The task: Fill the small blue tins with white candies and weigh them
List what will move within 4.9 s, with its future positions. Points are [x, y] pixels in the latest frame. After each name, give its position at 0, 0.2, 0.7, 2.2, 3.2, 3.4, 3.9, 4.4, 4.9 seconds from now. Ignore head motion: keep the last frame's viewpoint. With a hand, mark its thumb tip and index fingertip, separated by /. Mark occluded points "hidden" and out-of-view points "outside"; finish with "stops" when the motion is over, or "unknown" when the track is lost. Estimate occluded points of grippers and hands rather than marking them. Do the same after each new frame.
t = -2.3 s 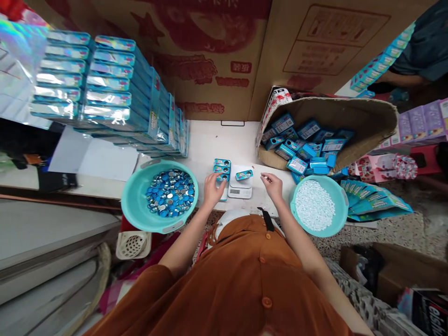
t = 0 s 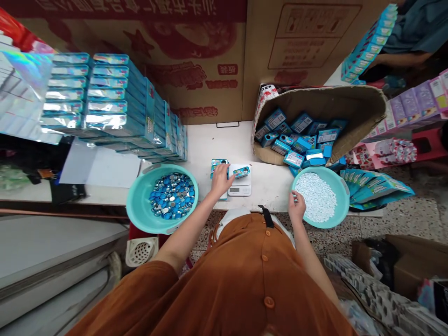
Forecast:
small blue candy tin: [241, 172] [244, 172] [220, 191] [221, 183] stops
small blue candy tin: [294, 160] [294, 160] [294, 160] [295, 158] [307, 181] [308, 183] [310, 188] [314, 191] [324, 199]
left hand: [235, 174]/[232, 165] [244, 178]/[244, 168] [216, 196]/[220, 188] [295, 156]/[291, 160] [306, 181]/[301, 177] [309, 180]/[299, 175] [314, 189]/[303, 183] [320, 196]/[314, 187] [328, 204]/[331, 196]
right hand: [292, 195]/[291, 192] [293, 199]/[292, 196] [296, 202]/[294, 199] [325, 200]/[322, 196] [307, 189]/[303, 184] [307, 186]/[302, 185] [302, 188]/[297, 190] unknown

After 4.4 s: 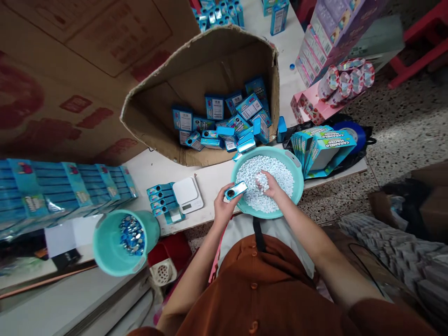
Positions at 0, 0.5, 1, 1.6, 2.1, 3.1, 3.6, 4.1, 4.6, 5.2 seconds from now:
small blue candy tin: [235, 191] [258, 192] [259, 193] [259, 191] [261, 192] [264, 194] [265, 193] [245, 197] [241, 198] [246, 196]
left hand: [242, 195]/[235, 186] [264, 196]/[264, 185] [264, 195]/[265, 185] [266, 193]/[266, 182] [267, 194]/[268, 181] [270, 194]/[269, 184] [271, 195]/[269, 186] [254, 200]/[249, 190] [250, 200]/[244, 191] [254, 198]/[249, 189]

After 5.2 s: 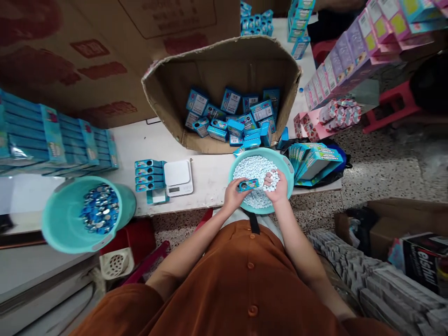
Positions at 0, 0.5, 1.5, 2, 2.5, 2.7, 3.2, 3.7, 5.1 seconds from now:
small blue candy tin: [248, 185] [256, 188] [258, 188] [259, 186] [260, 186] [260, 186] [253, 180] [250, 186] [262, 189]
left hand: [251, 189]/[249, 180] [259, 192]/[262, 182] [263, 191]/[264, 180] [264, 190]/[264, 179] [264, 188]/[265, 179] [264, 188]/[266, 180] [259, 187]/[254, 177] [255, 191]/[249, 180] [266, 193]/[267, 183]
right hand: [275, 170]/[274, 173] [274, 169]/[271, 172] [274, 170]/[268, 177] [275, 169]/[268, 176] [276, 168]/[267, 176] [274, 169]/[265, 179] [280, 170]/[275, 173] [254, 186]/[255, 189] [281, 170]/[278, 185]

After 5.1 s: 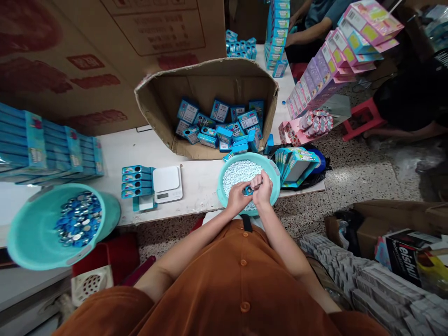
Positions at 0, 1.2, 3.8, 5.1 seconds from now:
small blue candy tin: [249, 189] [190, 165] stops
small blue candy tin: hidden [225, 152] [223, 190] [250, 194]
left hand: [253, 194]/[254, 184] [190, 159]/[183, 148] [226, 195]/[220, 187] [252, 199]/[255, 191]
right hand: [264, 169]/[262, 183] [248, 190]/[249, 191] [240, 181]/[239, 185] [268, 175]/[264, 185]

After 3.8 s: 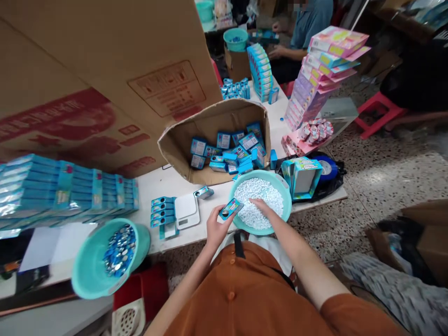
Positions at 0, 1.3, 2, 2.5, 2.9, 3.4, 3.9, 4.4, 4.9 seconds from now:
small blue candy tin: [230, 209] [260, 210] [258, 207] [259, 206] [260, 206] [259, 202] [237, 206] [239, 203] [241, 206]
left hand: [233, 214]/[227, 207] [260, 216]/[262, 207] [260, 212]/[261, 202] [262, 211]/[261, 203] [262, 210]/[261, 201] [259, 207]/[257, 198] [238, 212]/[234, 203] [239, 207]/[237, 199] [242, 210]/[240, 201]
right hand: [250, 198]/[250, 202] [270, 189]/[268, 199] [266, 189]/[263, 198] [267, 189]/[258, 193] [270, 188]/[258, 194] [276, 185]/[263, 190] [260, 196]/[263, 192] [252, 204]/[254, 203] [256, 193]/[256, 199]

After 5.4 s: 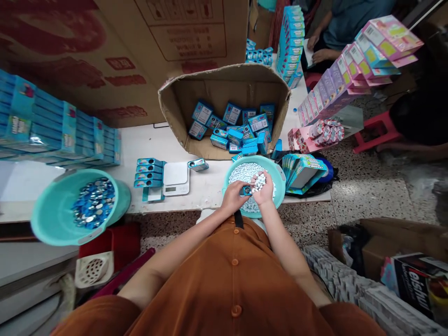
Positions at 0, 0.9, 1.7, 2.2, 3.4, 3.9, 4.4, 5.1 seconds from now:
left hand: [248, 195]/[250, 186] [251, 195]/[252, 187] [251, 196]/[252, 187] [252, 196]/[251, 188] [244, 198]/[243, 190] [249, 198]/[250, 189] [251, 197]/[251, 190] [240, 196]/[236, 187]
right hand: [265, 170]/[262, 176] [263, 172]/[260, 180] [266, 174]/[255, 182] [281, 174]/[266, 177] [266, 176]/[264, 180] [259, 180]/[256, 181] [261, 178]/[253, 184] [283, 177]/[278, 182]

